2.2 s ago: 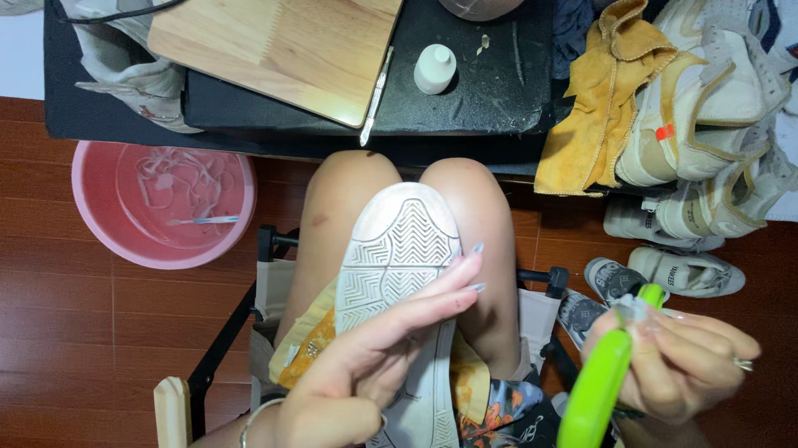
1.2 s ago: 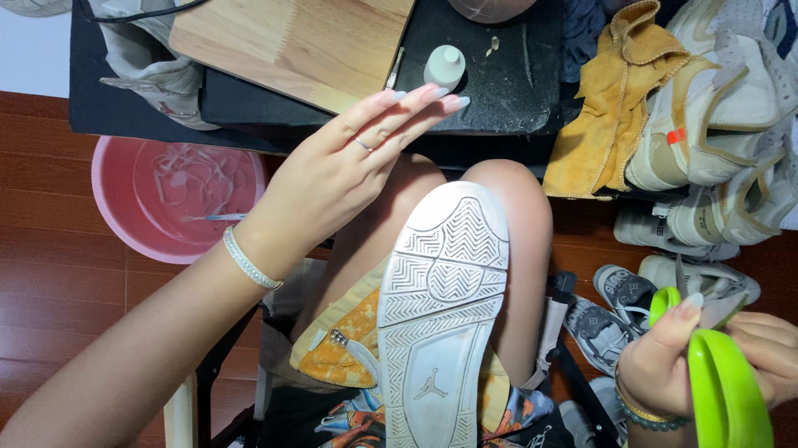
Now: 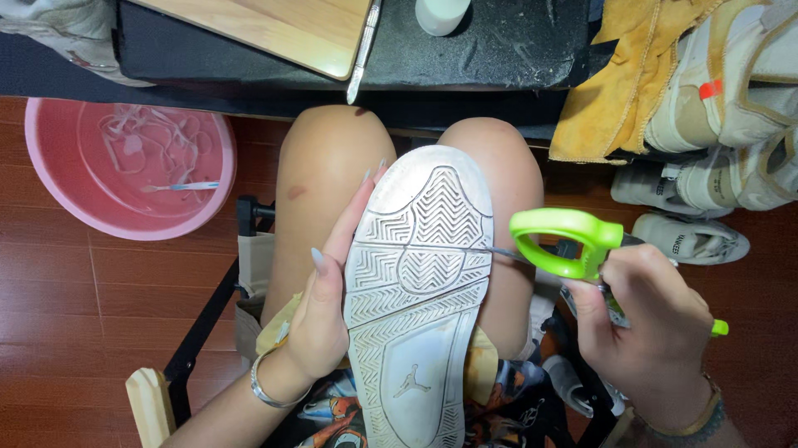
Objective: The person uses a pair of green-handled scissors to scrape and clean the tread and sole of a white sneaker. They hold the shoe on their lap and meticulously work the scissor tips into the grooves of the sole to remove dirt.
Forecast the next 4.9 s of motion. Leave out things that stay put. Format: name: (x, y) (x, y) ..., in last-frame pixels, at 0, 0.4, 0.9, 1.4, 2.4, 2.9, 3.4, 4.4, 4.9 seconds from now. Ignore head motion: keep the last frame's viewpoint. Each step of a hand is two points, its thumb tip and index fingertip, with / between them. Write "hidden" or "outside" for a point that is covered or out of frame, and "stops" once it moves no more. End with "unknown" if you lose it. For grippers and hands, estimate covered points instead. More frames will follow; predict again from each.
green-handled scissors: (601, 259) (589, 272) (589, 298) (596, 307) (594, 277) (587, 280) (576, 286) (579, 286) (579, 149)
white sneaker with herringbone tread: (416, 299) (419, 291) (425, 293) (413, 299) (415, 303) (405, 302) (406, 303) (407, 303) (399, 297)
left hand: (323, 247)/(377, 179) (326, 246)/(369, 182) (350, 265)/(371, 178) (344, 268)/(368, 185) (342, 267)/(377, 188) (336, 262)/(372, 184) (333, 268)/(370, 188) (333, 274)/(370, 191) (330, 265)/(358, 187)
right hand: (574, 278)/(599, 272) (574, 290)/(605, 278) (561, 305)/(585, 292) (567, 311)/(585, 295) (571, 282)/(574, 277) (561, 281)/(565, 276) (544, 283)/(549, 283) (539, 292)/(557, 273) (574, 127)/(571, 126)

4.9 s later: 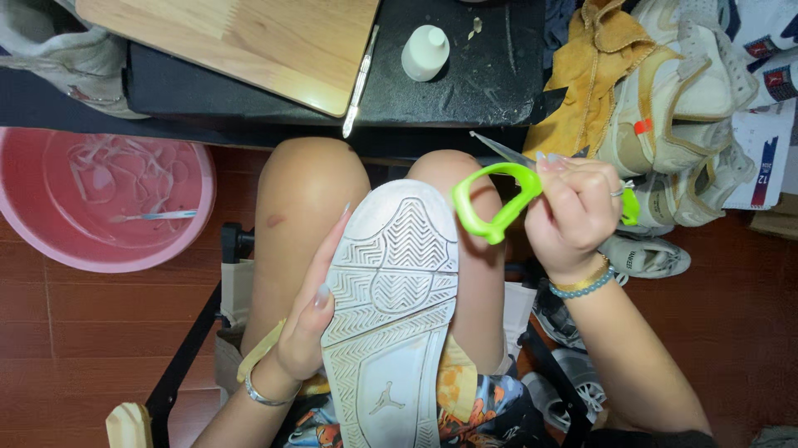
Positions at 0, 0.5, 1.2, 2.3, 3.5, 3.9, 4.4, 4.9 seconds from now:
green-handled scissors: (546, 183) (551, 166) (604, 332) (547, 319) (511, 327) (508, 324) (497, 303) (495, 303)
left hand: (331, 287)/(352, 215) (322, 285)/(341, 213) (336, 293)/(366, 214) (333, 291)/(368, 213) (320, 302)/(363, 223) (323, 299)/(368, 225) (330, 291)/(367, 219) (328, 292)/(367, 223)
right hand: (541, 164)/(539, 164) (539, 152)/(536, 157) (552, 318)/(568, 311) (514, 353)/(523, 335) (488, 335)/(487, 320) (506, 331)/(487, 320) (479, 317)/(478, 301) (482, 308)/(466, 301)

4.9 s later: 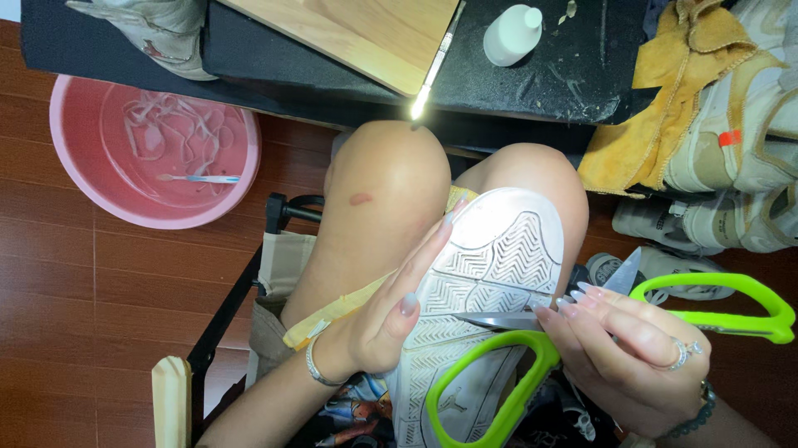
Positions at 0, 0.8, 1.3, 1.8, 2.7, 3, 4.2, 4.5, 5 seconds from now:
green-handled scissors: (576, 324) (554, 324) (562, 324) (551, 323) (538, 324) (544, 325) (614, 172) (619, 177) (619, 179)
white sneaker with herringbone tread: (474, 333) (468, 330) (464, 328) (462, 332) (459, 338) (458, 337) (435, 317) stops
left hand: (412, 298)/(447, 225) (405, 294)/(443, 223) (395, 292)/(445, 219) unknown
right hand: (556, 325)/(547, 318) (524, 328)/(534, 312) (537, 339)/(536, 314) (527, 338)/(521, 315) (510, 327)/(514, 311) (515, 328)/(530, 318) (594, 175)/(593, 175) (604, 182)/(603, 182) (604, 180)/(603, 177)

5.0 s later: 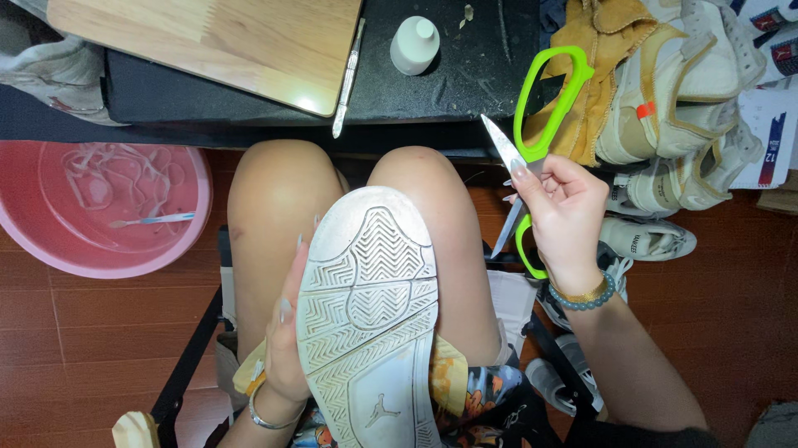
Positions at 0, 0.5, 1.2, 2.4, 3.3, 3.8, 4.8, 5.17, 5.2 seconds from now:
green-handled scissors: (531, 168) (542, 172) (555, 194) (584, 271) (552, 304) (551, 311) (533, 297) (544, 306) (543, 304)
white sneaker with herringbone tread: (369, 329) (372, 329) (368, 329) (379, 327) (386, 334) stops
left hand: (290, 299)/(309, 240) (294, 298)/(311, 238) (290, 296)/(309, 240) (306, 300)/(322, 230) (323, 347)/(330, 240) (323, 346)/(326, 241) stops
right hand: (517, 171)/(517, 168) (529, 172)/(530, 179) (551, 175)/(537, 181) (545, 299)/(557, 282) (526, 305)/(545, 289) (542, 317)/(563, 310) (509, 311)/(526, 309) (518, 314)/(531, 300) (520, 316)/(534, 304)

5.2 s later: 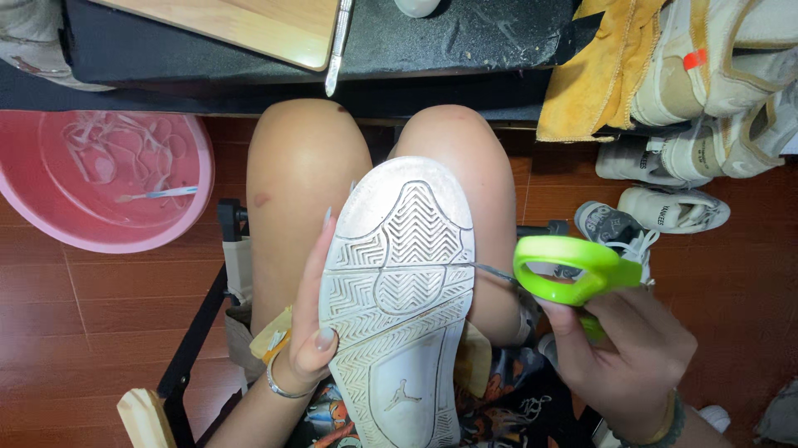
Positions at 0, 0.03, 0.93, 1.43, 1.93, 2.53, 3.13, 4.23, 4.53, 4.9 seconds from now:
green-handled scissors: (576, 284) (574, 281) (561, 311) (556, 274) (592, 258) (559, 235) (553, 222) (544, 219) (554, 224) (582, 243)
left hand: (332, 329)/(333, 215) (331, 329)/(333, 216) (337, 330)/(337, 214) (335, 328)/(337, 219) (332, 326)/(333, 218) (336, 325)/(338, 216) (335, 328)/(341, 220) (334, 340)/(333, 230) stops
right hand: (546, 292)/(561, 277) (548, 295)/(564, 282) (560, 324)/(561, 289) (519, 285)/(542, 280) (544, 272)/(557, 260) (535, 259)/(556, 245) (543, 246)/(571, 232) (502, 244)/(530, 228) (521, 249)/(533, 232) (547, 252)/(560, 227)

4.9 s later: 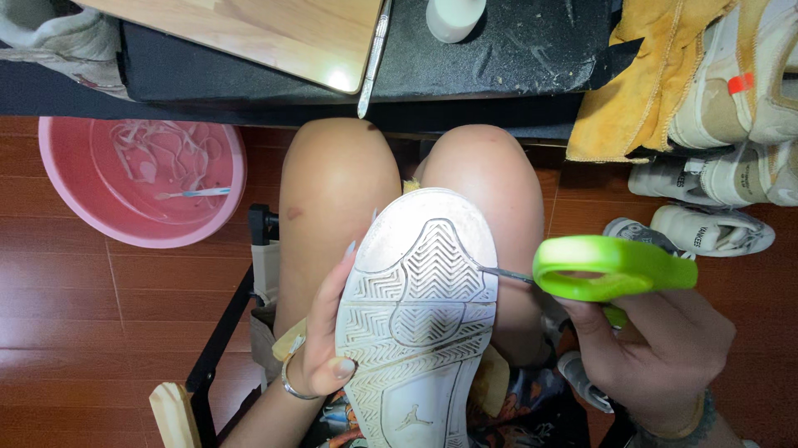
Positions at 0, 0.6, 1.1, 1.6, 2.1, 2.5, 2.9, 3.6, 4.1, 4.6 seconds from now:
green-handled scissors: (603, 279) (590, 293) (564, 302) (563, 314) (579, 335) (577, 338) (583, 356) (570, 392) (566, 406) (570, 408)
white sneaker with herringbone tread: (416, 341) (416, 338) (414, 339) (417, 347) (423, 323) (427, 315) (426, 314) (434, 304) (438, 301) (431, 285)
left hand: (347, 362)/(356, 250) (355, 362)/(360, 250) (353, 352)/(341, 247) outside/(320, 342) outside/(404, 420) outside/(412, 399) outside/(412, 406) outside/(396, 440) outside outside/(427, 445)
right hand: (565, 284)/(581, 260) (556, 286)/(589, 273) (545, 287)/(569, 280) (555, 319)/(567, 310) (547, 333)/(558, 315) (546, 336)/(567, 322) (555, 351)/(562, 331) (554, 377)/(549, 362) (554, 407)/(540, 382) (546, 431)/(556, 403)

